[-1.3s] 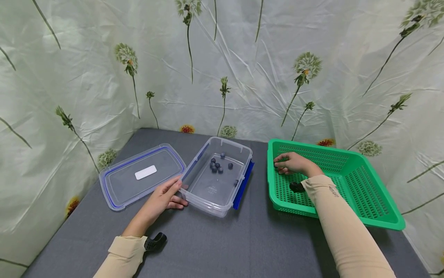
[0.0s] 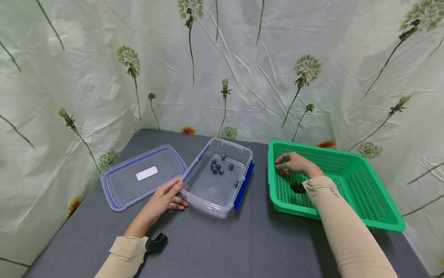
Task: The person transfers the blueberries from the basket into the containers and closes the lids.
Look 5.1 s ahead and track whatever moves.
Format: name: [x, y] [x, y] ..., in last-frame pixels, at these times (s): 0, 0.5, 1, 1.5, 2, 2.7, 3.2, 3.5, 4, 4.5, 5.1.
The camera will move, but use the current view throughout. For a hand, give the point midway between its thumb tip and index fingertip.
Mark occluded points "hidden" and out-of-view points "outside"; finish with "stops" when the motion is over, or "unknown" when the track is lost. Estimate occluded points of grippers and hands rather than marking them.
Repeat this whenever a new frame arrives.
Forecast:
blueberry: [277, 167] [276, 161] [278, 152] [274, 146] [265, 143] [244, 147] [235, 151] [232, 160] stops
left hand: [180, 182] [181, 182] [181, 182] [181, 182] [181, 182] [181, 182] [181, 181] [181, 181] [181, 181] [176, 177] [143, 174]
right hand: [274, 166] [274, 163] [276, 153] [272, 147] [261, 145] [242, 149] [233, 151] [233, 151] [234, 152] [222, 156] [175, 172]

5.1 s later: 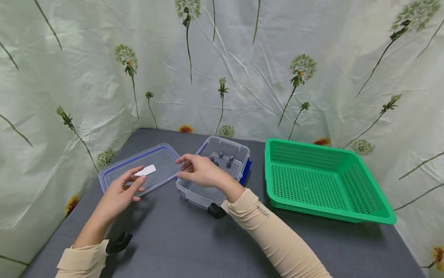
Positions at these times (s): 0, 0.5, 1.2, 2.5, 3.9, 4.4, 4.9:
clear lid with blue seal: [143, 172] [143, 172] [143, 172] [140, 182] [136, 192] [130, 202] [127, 204]
left hand: [141, 172] [120, 177] [112, 183] [96, 182] [88, 200] [86, 200] [84, 200]
right hand: [173, 170] [147, 185] [150, 186] [135, 213] [138, 189] unknown

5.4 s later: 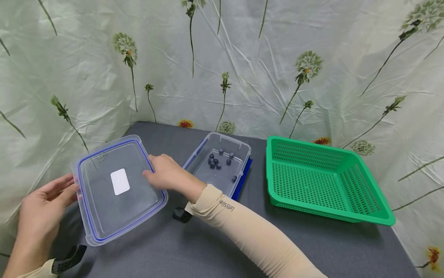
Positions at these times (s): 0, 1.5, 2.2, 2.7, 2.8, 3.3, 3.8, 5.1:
clear lid with blue seal: [121, 184] [216, 166] [221, 165] [217, 153] [218, 146] [224, 133] [226, 140] [219, 162]
left hand: [74, 179] [179, 152] [189, 149] [185, 140] [185, 140] [183, 134] [188, 136] [190, 154]
right hand: [143, 163] [251, 159] [254, 161] [250, 159] [249, 159] [251, 154] [254, 149] [241, 166]

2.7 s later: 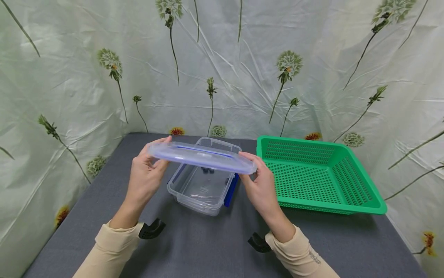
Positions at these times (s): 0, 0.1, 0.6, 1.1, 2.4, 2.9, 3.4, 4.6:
clear lid with blue seal: [203, 157] [203, 151] [208, 137] [211, 144] [208, 165] stops
left hand: [170, 147] [170, 146] [168, 142] [174, 143] [180, 160] [180, 162] [176, 169] [177, 176]
right hand: [235, 161] [234, 161] [236, 156] [239, 151] [230, 168] [229, 167] [228, 165] [230, 172]

